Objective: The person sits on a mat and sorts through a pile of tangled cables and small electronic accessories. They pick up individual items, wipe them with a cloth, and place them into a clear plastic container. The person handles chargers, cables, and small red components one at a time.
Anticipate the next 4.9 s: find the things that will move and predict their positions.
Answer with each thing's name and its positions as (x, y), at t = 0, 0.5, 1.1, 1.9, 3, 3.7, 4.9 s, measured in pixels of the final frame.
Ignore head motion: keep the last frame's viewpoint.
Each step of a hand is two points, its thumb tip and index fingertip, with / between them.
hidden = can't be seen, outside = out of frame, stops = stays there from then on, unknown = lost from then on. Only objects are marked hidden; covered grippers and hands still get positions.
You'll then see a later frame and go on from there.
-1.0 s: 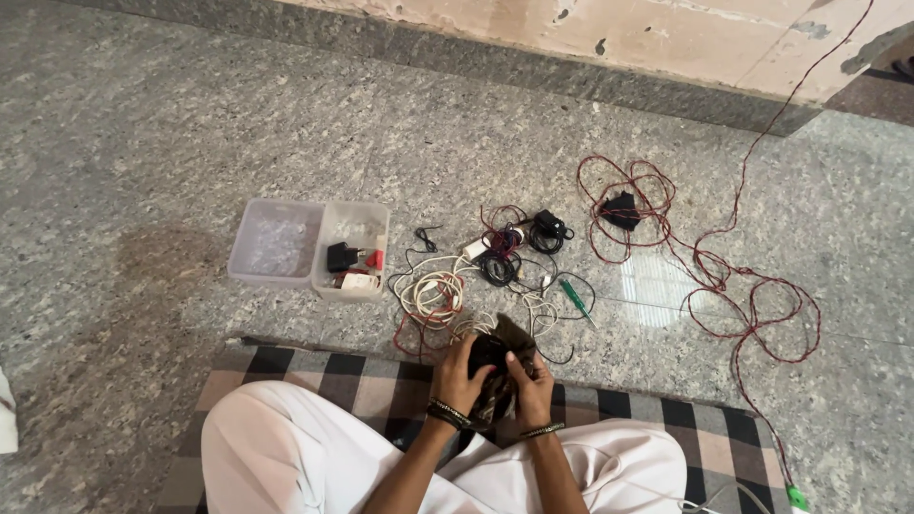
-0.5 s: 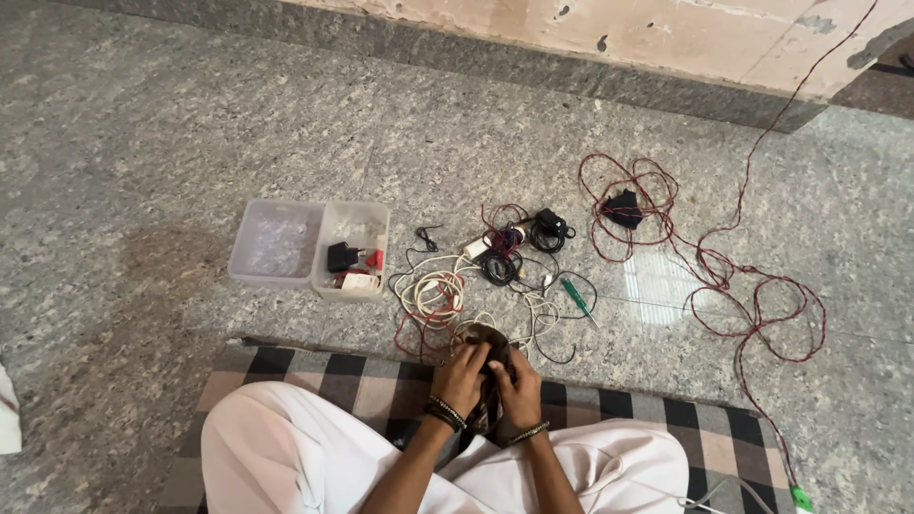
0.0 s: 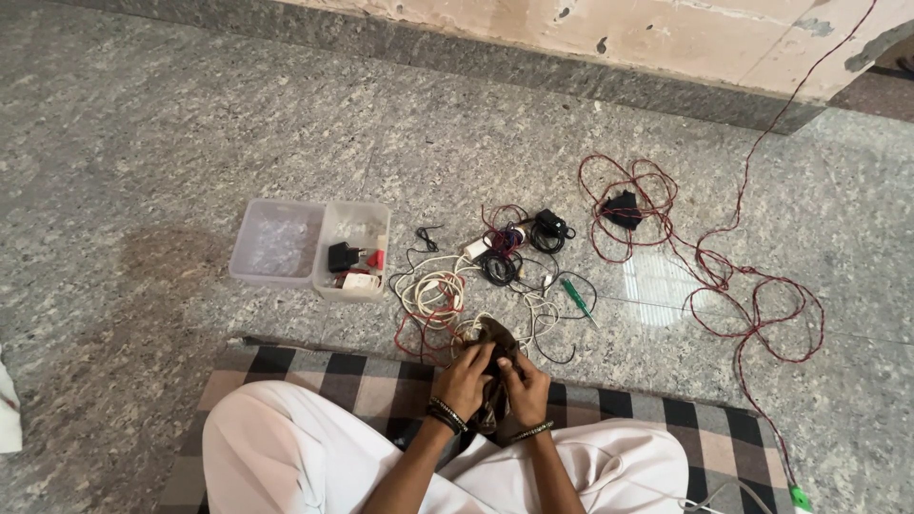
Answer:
dark olive-brown cloth: (494, 380) (495, 380) (490, 387) (487, 388) (493, 401) (494, 401) (502, 369)
left hand: (487, 375)/(491, 343) (482, 373)/(490, 340) (476, 373)/(484, 342) (476, 368)/(468, 336) (484, 348)/(481, 335) (475, 352)/(473, 324) (483, 367)/(478, 332)
right hand: (502, 359)/(506, 350) (508, 359)/(504, 355) (500, 361)/(502, 350) (494, 370)/(496, 350) (502, 355)/(490, 359) (489, 369)/(485, 355) (536, 346)/(507, 337)

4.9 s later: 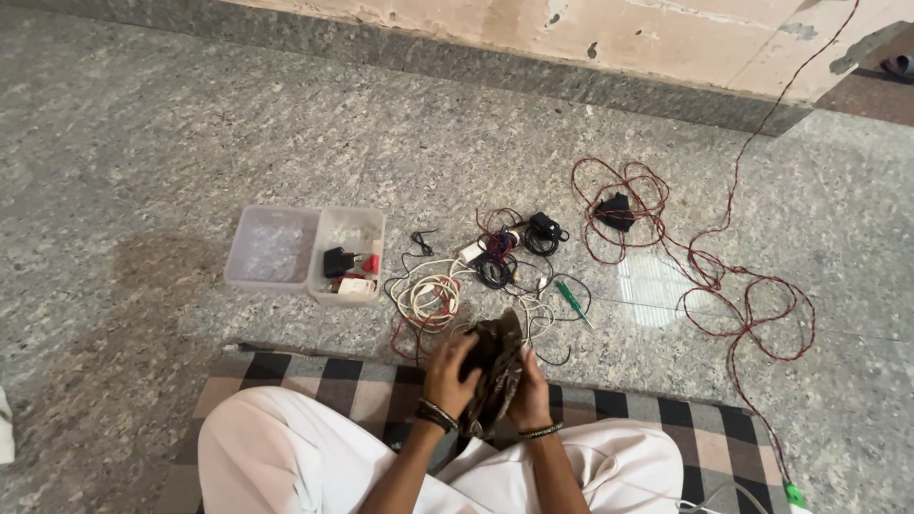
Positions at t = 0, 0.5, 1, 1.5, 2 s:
dark olive-brown cloth: (497, 371) (488, 392) (495, 396) (501, 383) (491, 389)
left hand: (478, 370)/(472, 335) (479, 387)/(479, 353) (496, 382)/(481, 338) (488, 398)/(494, 340) (492, 363)/(472, 324)
right hand: (531, 348)/(502, 339) (499, 361)/(493, 359) (513, 359)/(514, 356) (503, 360)/(498, 347) (502, 360)/(496, 348)

